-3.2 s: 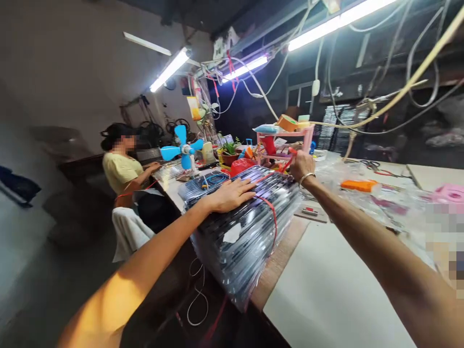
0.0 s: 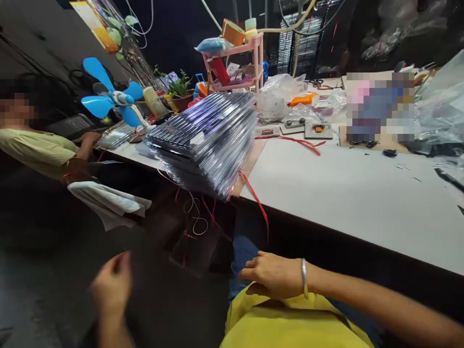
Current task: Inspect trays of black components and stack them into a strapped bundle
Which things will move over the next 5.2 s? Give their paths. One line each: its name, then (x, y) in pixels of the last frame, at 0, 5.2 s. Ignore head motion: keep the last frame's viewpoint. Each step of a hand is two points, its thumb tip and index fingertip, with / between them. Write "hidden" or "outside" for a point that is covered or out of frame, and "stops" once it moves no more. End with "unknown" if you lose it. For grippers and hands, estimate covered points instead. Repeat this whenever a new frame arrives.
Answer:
left hand: (140, 250)/(150, 256) outside
right hand: (250, 295)/(243, 285) outside

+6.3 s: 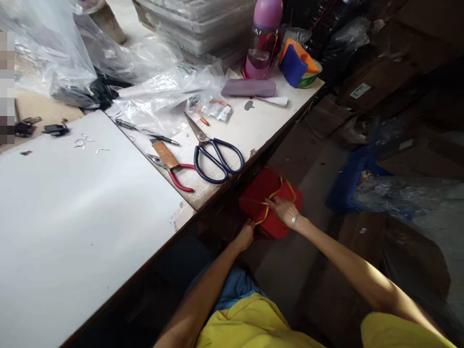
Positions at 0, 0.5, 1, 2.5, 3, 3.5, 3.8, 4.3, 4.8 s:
yellow strap: (279, 189) (288, 199) (286, 197) hidden (282, 198) (281, 199) (280, 198) (278, 200) (273, 199)
yellow strap: (257, 202) (258, 212) (272, 211) (266, 214) (269, 202) (277, 214) (276, 213) (272, 211) (278, 198)
left hand: (260, 230)/(258, 225) (273, 231)/(270, 227) (264, 218)/(263, 217) unknown
right hand: (272, 209)/(267, 202) (271, 223)/(267, 217) (289, 216)/(286, 211) (273, 228)/(273, 229) (281, 211)/(285, 205) (300, 190)/(299, 189) (302, 212)/(303, 209) (283, 203)/(284, 197) (281, 208)/(284, 204)

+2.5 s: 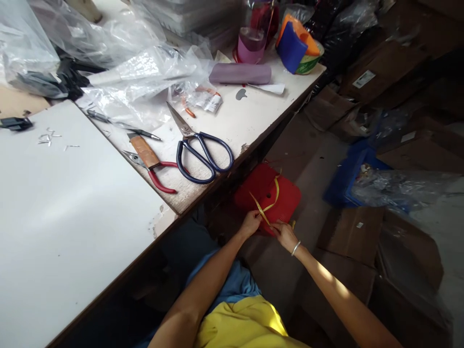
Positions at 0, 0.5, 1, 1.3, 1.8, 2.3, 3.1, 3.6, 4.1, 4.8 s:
yellow strap: hidden (278, 195) (277, 196) (276, 195) (273, 197) (268, 196) (250, 209) hidden hidden hidden
yellow strap: (261, 211) (265, 199) (273, 211) (272, 210) (268, 208) (274, 194) hidden hidden hidden hidden
right hand: (268, 225)/(268, 226) (277, 208)/(281, 202) (297, 186)/(296, 185) (299, 208)/(299, 206) (279, 200)/(280, 193) (277, 204)/(280, 200) unknown

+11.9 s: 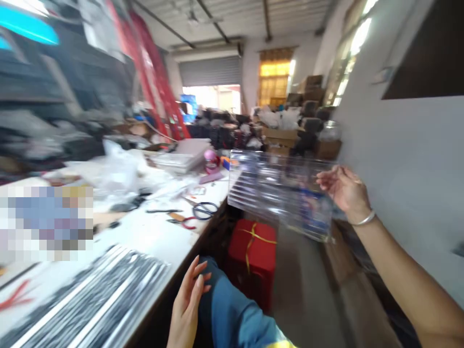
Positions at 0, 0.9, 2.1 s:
clear plastic tray lid: (281, 193) outside hidden
right hand: (336, 169)/(335, 172) (83, 198)/(78, 203) (100, 243)/(90, 245)

